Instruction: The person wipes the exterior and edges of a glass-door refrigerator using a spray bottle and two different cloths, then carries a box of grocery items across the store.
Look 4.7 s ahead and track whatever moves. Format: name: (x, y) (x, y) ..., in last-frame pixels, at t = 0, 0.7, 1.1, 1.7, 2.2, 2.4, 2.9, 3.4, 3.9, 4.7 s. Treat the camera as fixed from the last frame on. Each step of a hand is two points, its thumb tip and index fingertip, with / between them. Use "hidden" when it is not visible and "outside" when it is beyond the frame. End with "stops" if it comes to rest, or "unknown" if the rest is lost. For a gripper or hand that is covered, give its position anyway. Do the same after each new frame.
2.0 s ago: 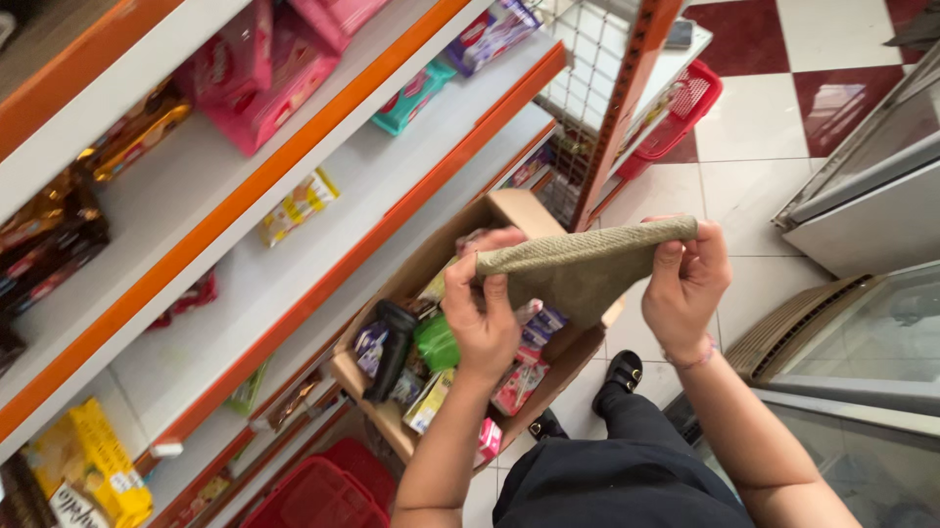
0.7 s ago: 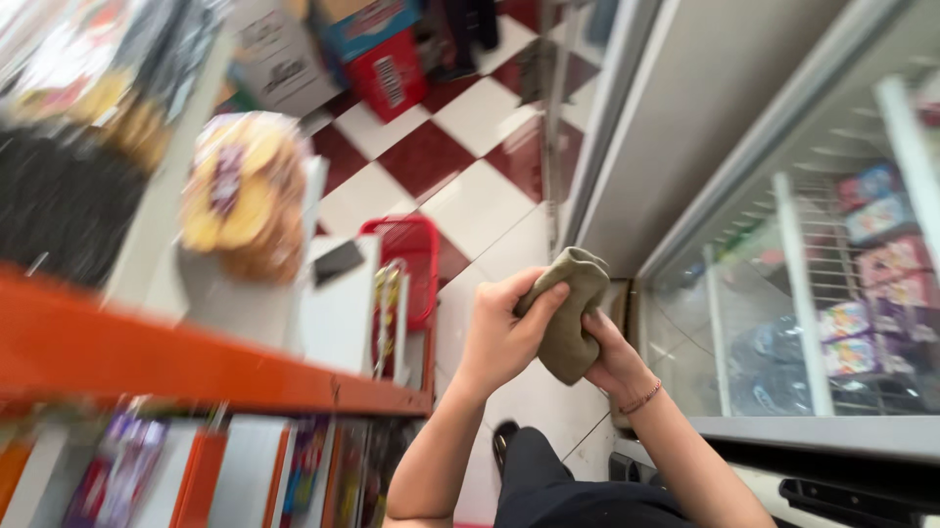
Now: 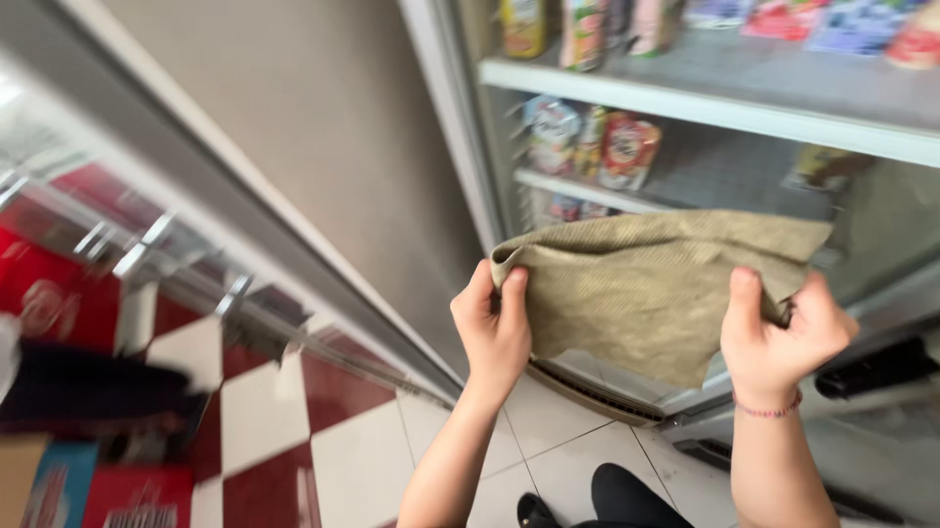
olive green cloth: (646, 290) (762, 117) outside outside outside outside outside hidden hidden hidden
left hand: (519, 266)/(522, 272) (676, 138)/(670, 93) outside outside outside outside outside unknown
right hand: (739, 269)/(758, 260) (788, 177)/(804, 142) outside outside outside outside outside unknown

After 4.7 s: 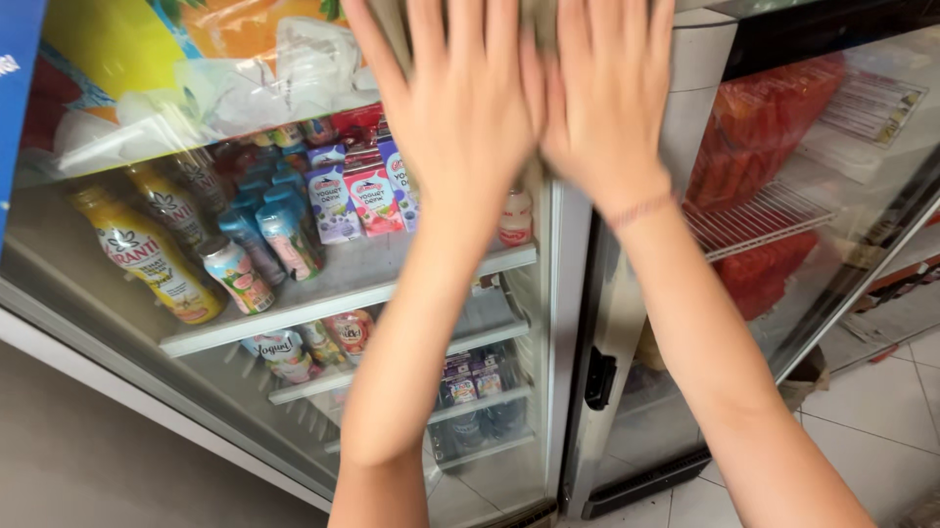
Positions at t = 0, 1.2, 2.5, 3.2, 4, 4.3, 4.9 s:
olive green cloth: (536, 29) (450, 370) (209, 334) (523, 524) outside outside outside
left hand: (520, 91)/outside (438, 388)/(419, 362) (212, 372)/(153, 339) outside/(512, 501) outside outside outside
right hand: (532, 61)/outside (455, 397)/(468, 363) (248, 378)/(238, 336) outside/(580, 510) outside outside outside

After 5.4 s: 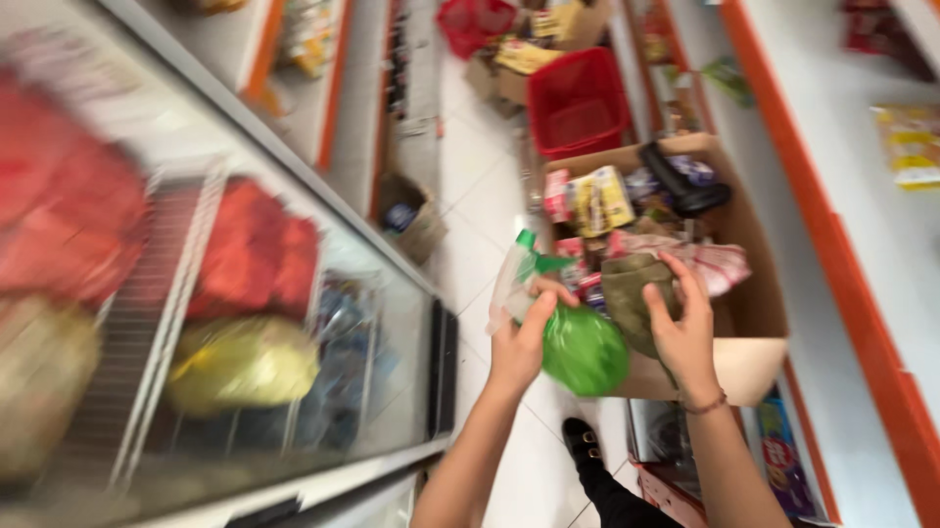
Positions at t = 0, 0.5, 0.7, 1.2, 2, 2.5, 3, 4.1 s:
olive green cloth: (634, 298) outside outside outside outside outside outside outside
green spray bottle: (573, 337) outside outside outside outside hidden outside outside
left hand: (551, 293)/(560, 282) outside outside outside outside unknown
right hand: (655, 283)/(657, 257) outside outside outside outside outside outside outside

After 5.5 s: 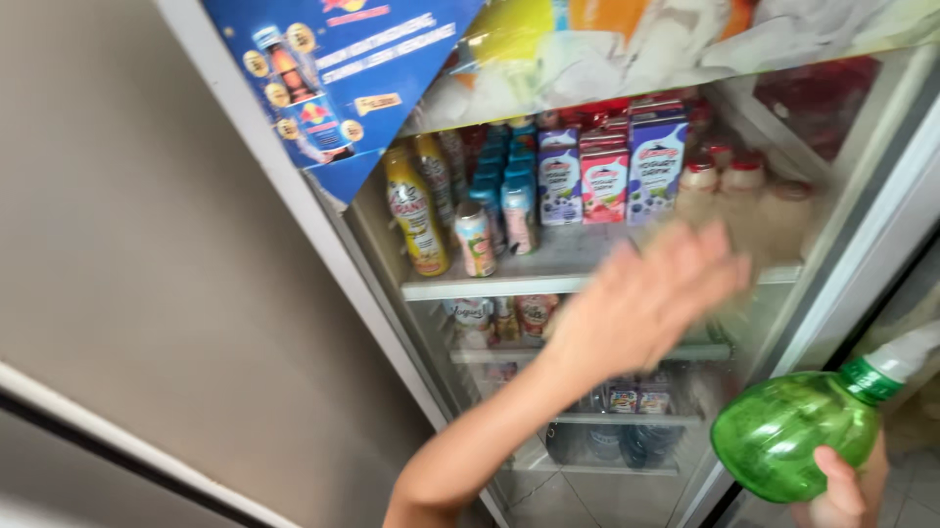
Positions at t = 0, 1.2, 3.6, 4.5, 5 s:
olive green cloth: (727, 264) (818, 96) (382, 3) (611, 285) (657, 212)
green spray bottle: (801, 425) (758, 512) (681, 422) outside outside
left hand: (678, 296)/(727, 245) (849, 156)/(904, 56) (437, 44)/outside (619, 324)/(643, 286) (702, 284)/(692, 235)
right hand: (823, 451)/(839, 402) (764, 494)/(763, 482) (659, 460)/(670, 411) outside/(786, 484) outside/(872, 512)

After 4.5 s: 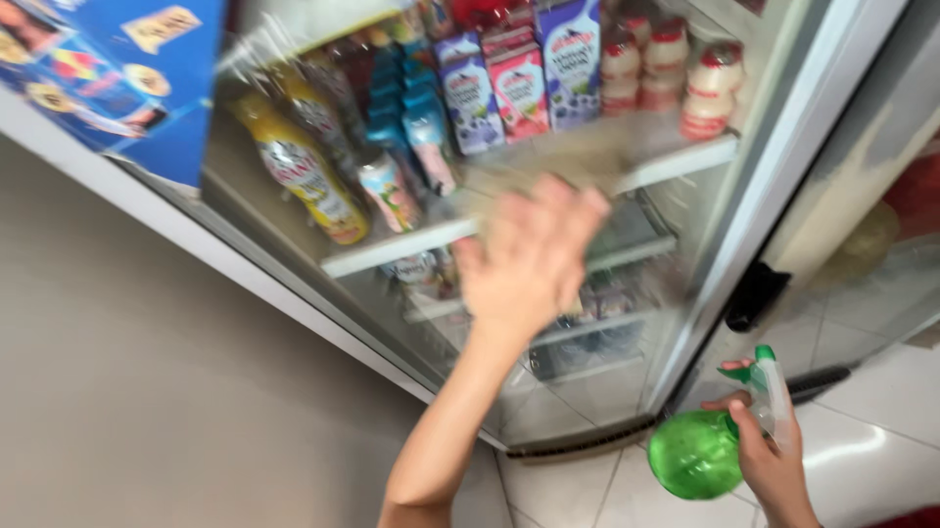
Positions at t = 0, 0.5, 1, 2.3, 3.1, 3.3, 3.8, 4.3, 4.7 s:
olive green cloth: (551, 205) (585, 109) (651, 143) (377, 284) (548, 367) (524, 401) (629, 391) (652, 412) (576, 363)
green spray bottle: (708, 444) (801, 462) (843, 489) (650, 519) (648, 500) (656, 504) (678, 506) (692, 512) (678, 514)
left hand: (568, 246)/(585, 199) (645, 181)/(627, 127) (702, 175)/(700, 125) (431, 297)/(383, 272) (527, 355)/(518, 336) (543, 399)/(539, 387) (621, 400)/(642, 393) (651, 420)/(673, 416) (598, 374)/(605, 363)
right hand: (733, 402)/(749, 354) (817, 408)/(823, 357) (843, 429)/(837, 381) (641, 471)/(639, 438) (647, 469)/(647, 445) (658, 474)/(660, 452) (682, 480)/(683, 460) (699, 484)/(700, 464) (681, 484)/(681, 463)

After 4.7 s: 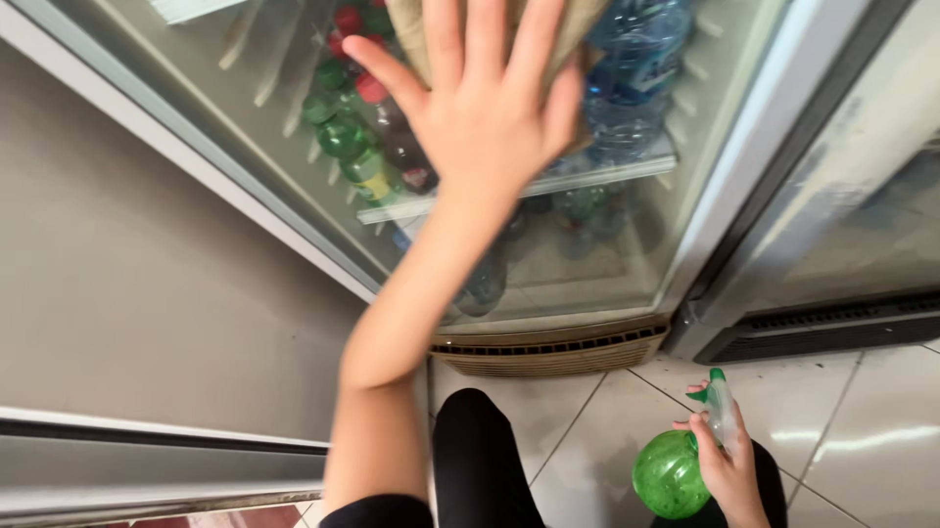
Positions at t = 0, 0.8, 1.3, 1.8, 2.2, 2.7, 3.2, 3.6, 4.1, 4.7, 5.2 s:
olive green cloth: (496, 44) (340, 201) (283, 119) (500, 272) (600, 297) (722, 386) hidden hidden hidden hidden hidden
green spray bottle: (679, 465) (589, 434) (571, 443) (629, 458) (672, 474) (804, 508) hidden hidden hidden hidden hidden
left hand: (556, 103)/(574, 31) (392, 216)/(351, 181) (280, 111)/(216, 77) (507, 281)/(526, 263) (608, 312)/(644, 295) (712, 349)/(731, 333) unknown
right hand: (696, 412)/(705, 378) (596, 387)/(601, 351) (574, 393)/(576, 355) (642, 408)/(650, 375) (695, 431)/(712, 392) (859, 431)/(891, 378) unknown

